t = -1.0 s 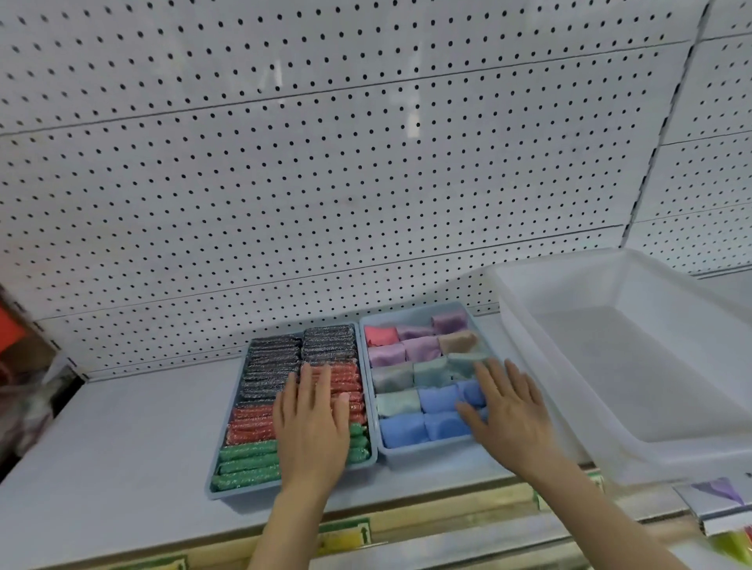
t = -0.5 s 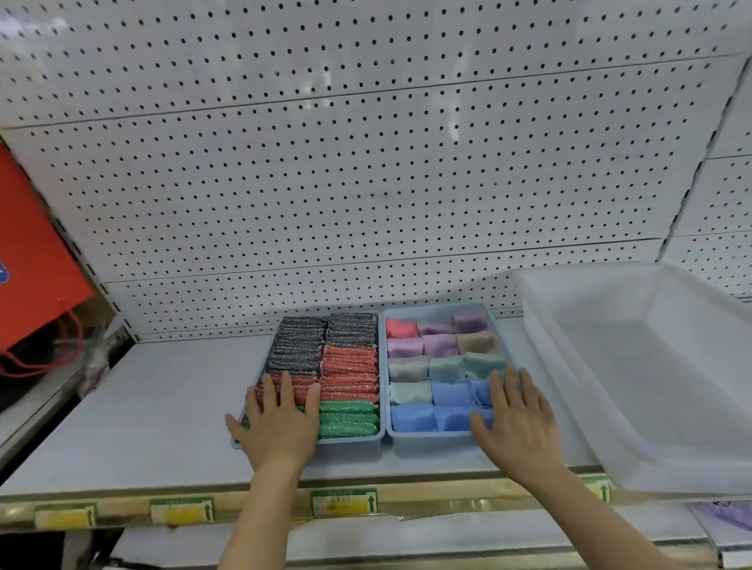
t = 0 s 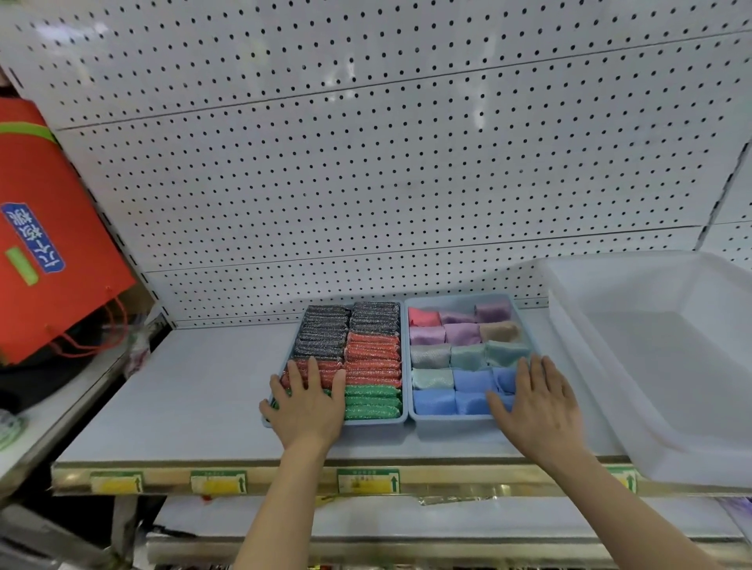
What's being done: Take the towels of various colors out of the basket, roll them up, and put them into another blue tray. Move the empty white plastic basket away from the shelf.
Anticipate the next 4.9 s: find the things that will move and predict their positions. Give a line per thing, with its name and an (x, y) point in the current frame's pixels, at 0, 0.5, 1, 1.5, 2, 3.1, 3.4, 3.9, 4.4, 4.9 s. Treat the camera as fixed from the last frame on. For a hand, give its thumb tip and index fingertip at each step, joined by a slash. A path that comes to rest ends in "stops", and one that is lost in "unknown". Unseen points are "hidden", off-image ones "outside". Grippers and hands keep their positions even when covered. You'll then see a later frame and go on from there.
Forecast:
white plastic basket: (672, 362) (672, 362) (672, 362) (672, 362) (690, 354) outside outside outside outside outside
left hand: (338, 370)/(309, 356) (340, 370)/(309, 356) (433, 343)/(403, 318) (623, 339)/(578, 317) (611, 342)/(581, 313) outside unknown
right hand: (493, 388)/(529, 361) (492, 389)/(527, 362) (522, 368)/(554, 323) outside outside (472, 495)/(461, 422) outside/(261, 511) outside outside outside

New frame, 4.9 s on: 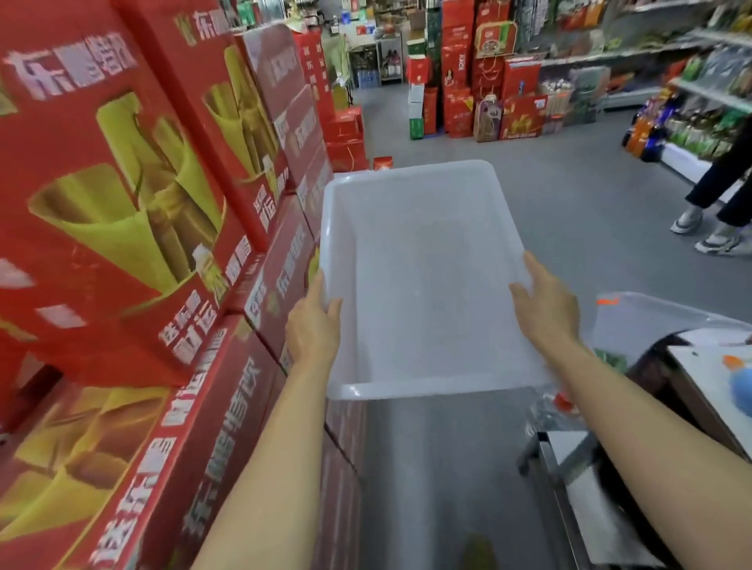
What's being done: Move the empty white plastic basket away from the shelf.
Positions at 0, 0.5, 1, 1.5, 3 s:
white plastic basket: (425, 282) (411, 184) (395, 155) (371, 157) (337, 178)
left hand: (334, 296)/(315, 266) (355, 196)/(339, 183) (359, 171)/(341, 161) (351, 169)/(335, 160) (337, 190)/(319, 188)
right hand: (515, 283)/(528, 254) (463, 174)/(467, 157) (430, 137)/(431, 124) (394, 135)/(388, 126) (348, 159)/(339, 154)

